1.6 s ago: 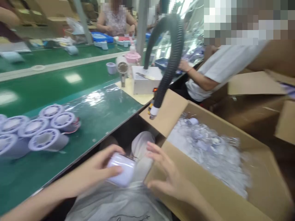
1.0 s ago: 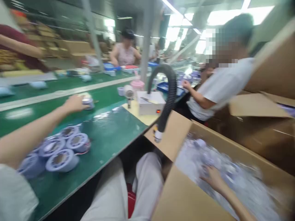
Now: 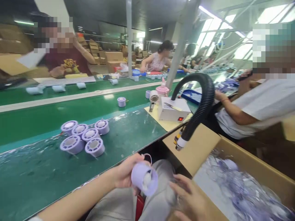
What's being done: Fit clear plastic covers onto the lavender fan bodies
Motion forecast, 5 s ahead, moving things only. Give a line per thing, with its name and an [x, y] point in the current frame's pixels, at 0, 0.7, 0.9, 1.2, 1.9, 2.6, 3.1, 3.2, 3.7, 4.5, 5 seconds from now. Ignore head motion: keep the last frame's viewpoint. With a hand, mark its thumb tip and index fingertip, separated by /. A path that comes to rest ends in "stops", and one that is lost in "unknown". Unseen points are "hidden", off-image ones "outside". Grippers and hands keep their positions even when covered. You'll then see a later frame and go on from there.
lavender fan body: [144, 178] [155, 200] [158, 197] [159, 196] [161, 195] [176, 155] [171, 187] [172, 179] [178, 155] [169, 195] [170, 199]
clear plastic cover: [172, 195] [169, 199] [168, 202] [167, 199] [166, 198] [177, 159] [173, 191] [174, 183] [179, 159] [172, 198] [172, 202]
left hand: [145, 155]/[150, 171] [161, 198]/[162, 196] [163, 214]/[165, 187] [161, 220]/[163, 185] [158, 216]/[162, 178] [175, 158]/[174, 148] [166, 204]/[171, 171] [168, 188]/[169, 163] [179, 154]/[178, 148] [163, 220]/[172, 179] outside/[173, 184]
right hand: [175, 213]/[165, 187] [164, 212]/[166, 213] [170, 195]/[171, 213] [172, 193]/[176, 212] [169, 216]/[168, 198] [176, 167]/[177, 156] [176, 206]/[177, 186] [175, 195]/[177, 178] [177, 164]/[180, 157] [177, 214]/[175, 191] [179, 211]/[174, 191]

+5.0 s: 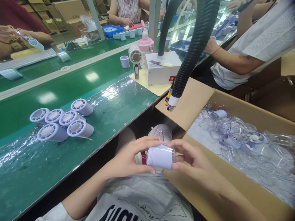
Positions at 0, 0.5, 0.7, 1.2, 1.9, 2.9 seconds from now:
lavender fan body: [160, 157] [159, 160] [159, 161] [159, 158] [160, 161] [161, 167]
clear plastic cover: [165, 157] [164, 160] [163, 161] [163, 159] [164, 162] [165, 168]
right hand: [171, 162]/[166, 148] [171, 149]/[166, 152] [169, 145]/[166, 158] [174, 147]/[158, 161] [166, 176]/[161, 151] [170, 178]/[162, 154]

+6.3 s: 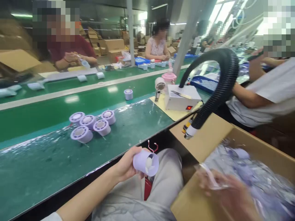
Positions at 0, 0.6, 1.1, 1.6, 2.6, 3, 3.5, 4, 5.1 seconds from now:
lavender fan body: [146, 163] [162, 183] [162, 182] [171, 181] [172, 184] [172, 186] [172, 189] [170, 185] hidden
clear plastic cover: [210, 178] [176, 182] [174, 179] [176, 183] [175, 187] [175, 188] [175, 191] [173, 187] hidden
left hand: [142, 147]/[150, 156] [168, 181]/[167, 180] [168, 176]/[167, 178] [171, 200]/[175, 169] [168, 209]/[175, 170] [167, 210]/[177, 171] [165, 212]/[178, 174] [169, 198]/[172, 168] unknown
right hand: [218, 182]/[201, 186] [180, 194]/[173, 191] [175, 190]/[169, 185] [179, 174]/[188, 190] [183, 189]/[177, 177] [186, 178]/[179, 181] [180, 171]/[174, 194] [180, 205]/[179, 177] [268, 195]/[272, 194]

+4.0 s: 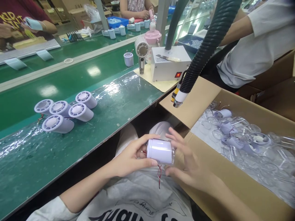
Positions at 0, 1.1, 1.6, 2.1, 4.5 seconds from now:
lavender fan body: [160, 152] hidden hidden [117, 57] [117, 57]
lavender fan body: [225, 114] [225, 114] [225, 114] [228, 110] [152, 147]
clear plastic cover: [164, 152] hidden hidden [118, 59] [118, 59]
right hand: [169, 166]/[167, 144] [240, 139]/[243, 138] [224, 117]/[228, 115] [223, 105]/[226, 104] [165, 205]/[162, 203]

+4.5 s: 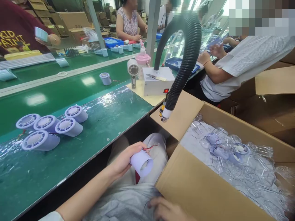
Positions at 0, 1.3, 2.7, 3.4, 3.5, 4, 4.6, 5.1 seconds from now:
lavender fan body: [142, 163] [152, 164] [158, 152] [160, 165] [160, 165] [160, 167] [160, 165] [159, 164]
clear plastic cover: [152, 209] [158, 165] [163, 153] [165, 166] [165, 167] [164, 168] [165, 166] [163, 165]
left hand: [144, 146]/[147, 152] [152, 181]/[157, 150] [155, 167]/[161, 141] [155, 184]/[165, 152] [155, 185]/[165, 153] [155, 187]/[164, 154] [156, 185]/[164, 153] [157, 176]/[159, 148]
right hand: outside [161, 175]/[159, 161] [164, 163]/[165, 150] [172, 162]/[165, 158] [172, 158]/[165, 159] [167, 151]/[160, 168] [167, 151]/[165, 180] [167, 179]/[165, 163]

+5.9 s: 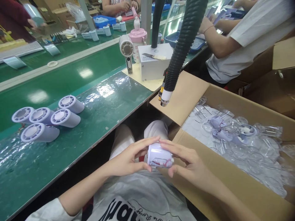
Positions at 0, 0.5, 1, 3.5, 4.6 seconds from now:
lavender fan body: [159, 155] [159, 156] [158, 160] hidden [220, 120]
clear plastic cover: [163, 156] [163, 157] [172, 162] outside outside
left hand: [155, 173]/[161, 138] [159, 172]/[161, 142] [155, 176]/[160, 145] [241, 139]/[236, 134] [235, 140]/[229, 134]
right hand: [165, 171]/[161, 146] [166, 169]/[160, 146] [166, 173]/[165, 155] outside outside

